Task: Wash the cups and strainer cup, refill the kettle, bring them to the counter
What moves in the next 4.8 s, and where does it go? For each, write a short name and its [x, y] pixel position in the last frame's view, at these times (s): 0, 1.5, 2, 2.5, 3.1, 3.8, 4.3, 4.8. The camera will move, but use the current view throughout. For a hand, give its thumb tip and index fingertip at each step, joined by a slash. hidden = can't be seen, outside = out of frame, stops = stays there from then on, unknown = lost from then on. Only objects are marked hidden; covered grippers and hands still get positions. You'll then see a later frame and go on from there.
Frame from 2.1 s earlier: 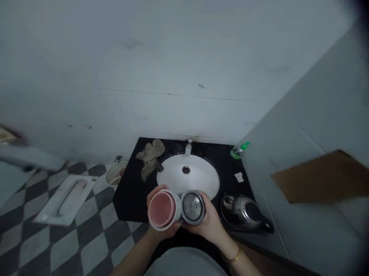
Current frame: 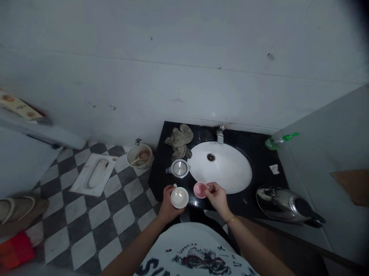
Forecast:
white cup with handle: [179, 198] [225, 158] [219, 155] [218, 157] [223, 152] [221, 153] [221, 155] [223, 157]
steel kettle with black handle: [287, 206] [283, 199] [271, 182] [263, 178] [271, 176] [274, 173] [270, 176] [268, 174]
left hand: [184, 205]/[176, 189] [228, 154]/[222, 157] [223, 153]/[216, 154] [223, 154]/[218, 154] [220, 152]/[215, 153] [216, 156]/[214, 156] [217, 157]/[215, 156] [221, 155]/[217, 157]
right hand: [203, 188]/[204, 189] [310, 210]/[305, 204] [281, 179]/[284, 175] [267, 172]/[273, 169] [274, 172]/[279, 167] [274, 167]/[280, 161] [271, 169]/[277, 164] [270, 171]/[277, 164]

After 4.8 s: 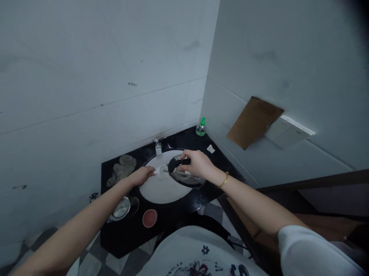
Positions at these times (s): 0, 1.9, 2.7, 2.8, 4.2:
white cup with handle: [160, 172] [118, 245] [112, 242] stops
small pink cup: [149, 219] [149, 219] [149, 219] [149, 219] [160, 183]
steel kettle with black handle: [185, 170] [188, 195] [163, 215] [164, 214] [193, 176]
left hand: [155, 172]/[156, 175] [121, 264]/[125, 256] [155, 241]/[137, 243] [158, 237]/[139, 235] [162, 188]/[156, 179]
right hand: [179, 169]/[182, 160] [191, 184]/[196, 177] [155, 219]/[165, 205] [156, 216]/[166, 203] [195, 164]/[199, 162]

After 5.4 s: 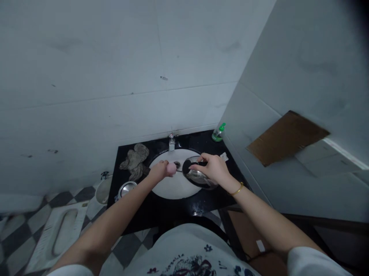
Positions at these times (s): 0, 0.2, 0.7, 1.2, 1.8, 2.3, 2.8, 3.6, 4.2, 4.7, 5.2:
small pink cup: [171, 169] [171, 168] [171, 166] [171, 168] [170, 165] [175, 169] [174, 171] [179, 168] [176, 170] [172, 175] [146, 171]
steel kettle with black handle: [199, 172] [199, 171] [198, 169] [198, 173] [206, 167] [199, 165] [197, 162] [200, 158] [205, 170] [211, 179] [191, 185]
left hand: [172, 177]/[169, 165] [170, 177]/[170, 165] [172, 174]/[169, 162] [171, 164]/[166, 169] [171, 172]/[167, 160] [175, 178]/[169, 166] [175, 179]/[168, 165] [181, 175]/[169, 166] [176, 178]/[166, 167] [170, 175]/[177, 170] [147, 175]/[149, 161]
right hand: [190, 167]/[198, 164] [190, 165]/[199, 163] [190, 163]/[198, 160] [189, 169]/[196, 166] [197, 162]/[207, 159] [188, 164]/[196, 156] [187, 161]/[194, 154] [187, 162]/[195, 150] [209, 157]/[214, 156] [221, 171]/[225, 167] [203, 174]/[207, 171]

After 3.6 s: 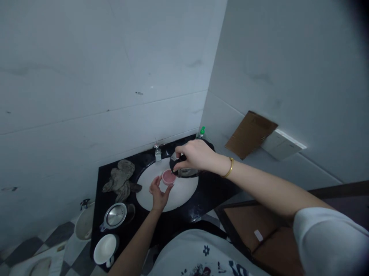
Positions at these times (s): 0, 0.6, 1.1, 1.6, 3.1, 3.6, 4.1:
small pink cup: [168, 178] [166, 181] [163, 187] [134, 189] [100, 256] hidden hidden
steel kettle with black handle: [185, 165] [193, 175] [200, 182] [182, 192] [178, 194] [168, 204] [157, 209]
left hand: [171, 185]/[158, 178] [168, 189]/[155, 179] [161, 187]/[167, 180] [136, 193]/[136, 178] [105, 258]/[101, 243] [122, 230]/[121, 229] [114, 222]/[108, 220]
right hand: [174, 170]/[180, 158] [194, 162]/[199, 160] [208, 172]/[211, 168] [191, 179]/[194, 175] [187, 182]/[193, 177] [174, 193]/[180, 185] [161, 198]/[167, 189]

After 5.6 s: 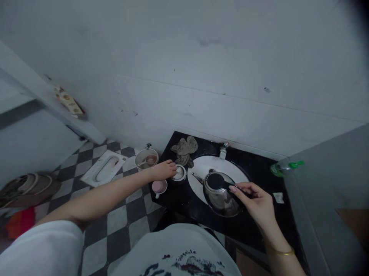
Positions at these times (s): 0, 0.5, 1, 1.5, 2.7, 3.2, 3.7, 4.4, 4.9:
round metal cup lid: [178, 172] [178, 172] [177, 173] [177, 164] [156, 169] [174, 173] [174, 175] [169, 176] [174, 174]
steel kettle with black handle: [220, 193] [233, 203] [238, 203] [232, 199] [195, 175] [207, 183] [198, 180] [205, 182] [234, 193]
left hand: [173, 175]/[173, 177] [176, 173]/[173, 164] [175, 168]/[175, 166] [173, 161]/[174, 160] [154, 169]/[153, 168] [170, 171]/[171, 169] [165, 168]/[166, 168] [169, 176]/[170, 176] [173, 175]/[176, 172]
right hand: [232, 189]/[236, 186] [257, 199]/[257, 201] [269, 204]/[269, 209] [251, 198]/[254, 198] [180, 166]/[187, 162] [204, 168]/[211, 168] [185, 171]/[192, 168] [205, 165]/[212, 166] [248, 186]/[253, 185]

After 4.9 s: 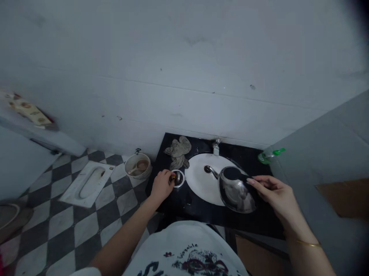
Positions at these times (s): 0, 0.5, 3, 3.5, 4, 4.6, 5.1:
steel kettle with black handle: [237, 189] [251, 203] [212, 165] stops
right hand: [249, 181]/[252, 179] [267, 197]/[269, 196] [225, 155]/[227, 160] stops

